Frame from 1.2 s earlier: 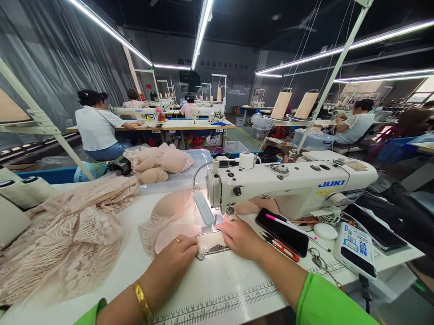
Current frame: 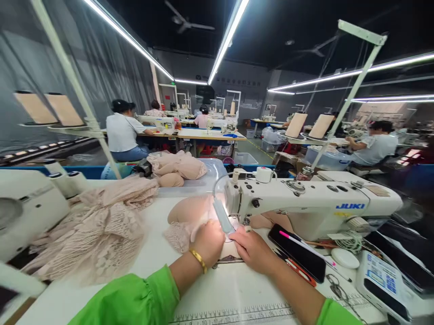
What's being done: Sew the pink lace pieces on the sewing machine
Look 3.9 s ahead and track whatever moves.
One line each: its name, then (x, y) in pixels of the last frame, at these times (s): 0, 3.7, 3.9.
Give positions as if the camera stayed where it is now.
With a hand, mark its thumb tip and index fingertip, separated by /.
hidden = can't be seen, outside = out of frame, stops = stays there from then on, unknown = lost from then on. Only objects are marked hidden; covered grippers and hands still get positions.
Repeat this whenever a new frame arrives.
right hand: (240, 243)/(230, 243) (292, 263)/(283, 261) (293, 267)/(284, 260)

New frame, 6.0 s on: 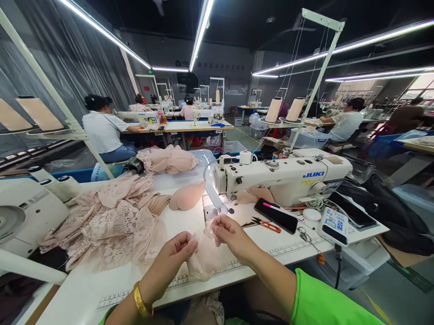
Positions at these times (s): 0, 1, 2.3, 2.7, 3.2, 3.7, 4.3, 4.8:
pink lace piece: (203, 255) (202, 247) (207, 230) (199, 225) (198, 228) (197, 226) (209, 216) (209, 216)
beige foam bra cup: (188, 196) (183, 200) (203, 226) (207, 222) (207, 224) (207, 222) (209, 215) (209, 215)
left hand: (199, 239)/(192, 250) (171, 199)/(169, 201) (203, 231)/(207, 236) (213, 222)/(212, 229) (215, 222)/(217, 227) (216, 221)/(221, 223) (215, 214)/(218, 217) (214, 211)/(214, 215)
right hand: (211, 225)/(214, 230) (214, 215)/(215, 221) (219, 224)/(220, 228) (228, 221)/(223, 225) (230, 221)/(225, 227) (231, 221)/(225, 225) (230, 217)/(224, 218) (230, 217)/(223, 217)

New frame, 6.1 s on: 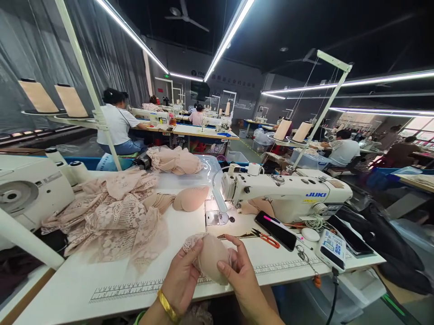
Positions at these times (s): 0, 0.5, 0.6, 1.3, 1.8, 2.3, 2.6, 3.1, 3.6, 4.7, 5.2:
pink lace piece: (202, 252) (207, 249) (207, 249) (212, 243) (224, 261) (223, 249) (224, 247) (224, 247) (224, 242) (224, 237) (226, 229)
beige foam bra cup: (214, 258) (218, 255) (218, 254) (222, 249) (223, 242) (220, 232) (220, 230) (220, 230) (219, 227) (220, 224) (220, 221)
left hand: (204, 240)/(204, 236) (209, 233)/(211, 232) (212, 234)/(214, 233) (219, 230)/(220, 229) (216, 260)/(210, 262) (213, 245)/(209, 247) (213, 241)/(210, 244) (214, 240)/(210, 242) (211, 234)/(210, 238) (212, 227)/(212, 233) (218, 217)/(216, 227)
right hand: (221, 261)/(225, 237) (225, 257)/(228, 234) (225, 256)/(229, 234) (225, 254)/(230, 231) (225, 230)/(226, 238) (229, 224)/(225, 228) (231, 222)/(224, 227) (231, 223)/(227, 228) (232, 226)/(230, 232) (235, 235)/(225, 234) (236, 227)/(230, 226)

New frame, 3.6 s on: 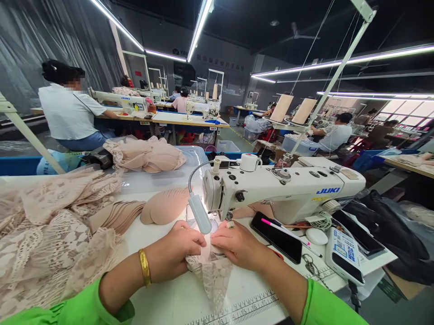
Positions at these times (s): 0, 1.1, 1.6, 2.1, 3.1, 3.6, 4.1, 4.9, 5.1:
pink lace piece: (211, 269) (211, 262) (213, 249) (212, 239) (204, 245) (208, 244) (209, 240) stops
beige foam bra cup: (204, 246) (204, 242) (205, 237) (203, 231) (203, 245) (207, 244) (207, 240) stops
left hand: (191, 261)/(189, 268) (194, 248)/(192, 259) (201, 234)/(199, 250) (204, 230)/(213, 237) (193, 262)/(199, 257) (193, 243)/(200, 251) (197, 236)/(201, 243) stops
right hand: (222, 242)/(219, 252) (226, 256)/(212, 257) (227, 242)/(218, 242) (226, 231)/(219, 228) (225, 235)/(219, 240) (224, 237)/(210, 232) (221, 234)/(211, 228) (222, 233)/(213, 228) (225, 231)/(219, 233)

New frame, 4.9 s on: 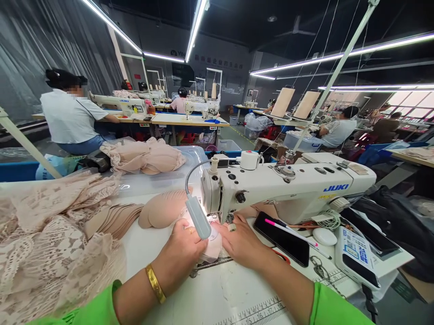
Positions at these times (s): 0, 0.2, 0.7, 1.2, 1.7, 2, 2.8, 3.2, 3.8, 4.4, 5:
beige foam bra cup: (208, 242) (209, 242) (210, 241) (204, 235) (202, 232) (203, 239) hidden hidden hidden hidden hidden
pink lace piece: hidden hidden hidden hidden hidden hidden (59, 293) (86, 308) (195, 303) (177, 308) (197, 309)
beige foam bra cup: hidden hidden hidden hidden hidden hidden (160, 215) (160, 215) (160, 215) (169, 206) (183, 276)
left hand: (195, 240)/(203, 250) (194, 240)/(203, 250) (196, 242)/(202, 251) (206, 258)/(211, 265) (201, 246)/(198, 259) (202, 235)/(209, 242) (117, 317)/(132, 291) (70, 276)/(71, 291) (181, 308)/(190, 297) (162, 215)/(168, 203) (164, 303)/(187, 303)
right hand: (223, 235)/(214, 230) (226, 233)/(221, 236) (226, 231)/(221, 230) (230, 250)/(225, 260) (226, 248)/(221, 255) (223, 244)/(218, 249) (218, 246)/(211, 250) (218, 253)/(211, 258) (210, 259)/(209, 253) (197, 259)/(200, 261) (197, 249)/(200, 254)

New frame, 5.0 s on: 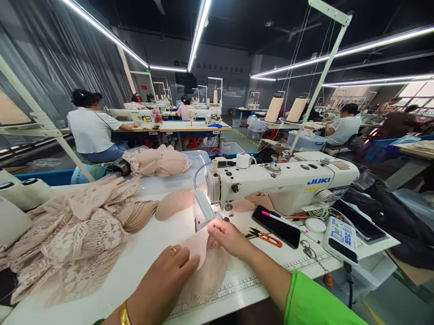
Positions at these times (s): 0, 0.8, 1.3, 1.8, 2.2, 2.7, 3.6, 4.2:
pink lace piece: (205, 271) (190, 235) (186, 233) (196, 230) (184, 234) (186, 234) (186, 228) (194, 225)
beige foam bra cup: (195, 249) (190, 241) (194, 239) (199, 235) (195, 235) (198, 233) (197, 229) (202, 228)
left hand: (182, 267)/(198, 269) (192, 261)/(195, 265) (170, 215)/(169, 216) (192, 251)/(192, 261) (197, 238)/(205, 242) (200, 234)/(206, 239) (209, 231)/(211, 234) (207, 225)/(208, 229)
right hand: (205, 229)/(207, 235) (206, 240)/(208, 249) (219, 234)/(217, 243) (216, 235)/(217, 242) (219, 233)/(218, 241) (222, 231)/(216, 234) (224, 232)/(217, 235) (226, 232)/(221, 235)

